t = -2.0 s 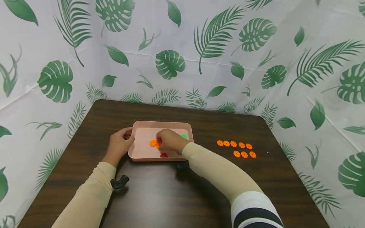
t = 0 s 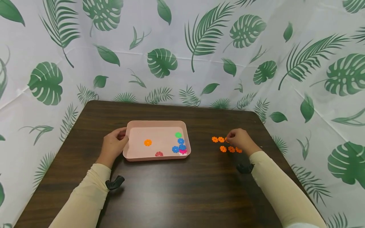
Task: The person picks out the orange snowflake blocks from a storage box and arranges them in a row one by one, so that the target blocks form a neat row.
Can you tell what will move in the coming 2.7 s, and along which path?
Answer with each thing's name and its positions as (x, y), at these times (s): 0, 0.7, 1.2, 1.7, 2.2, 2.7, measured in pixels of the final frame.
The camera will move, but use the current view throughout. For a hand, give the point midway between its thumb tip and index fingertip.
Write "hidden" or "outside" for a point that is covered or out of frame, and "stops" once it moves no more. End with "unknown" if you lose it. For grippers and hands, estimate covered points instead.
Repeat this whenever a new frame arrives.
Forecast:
orange snowflake block: (148, 142) (148, 142) (146, 143) (148, 142) (169, 127) (215, 141)
right hand: (227, 140) (180, 130) (150, 142) (150, 142) (173, 127) (217, 138)

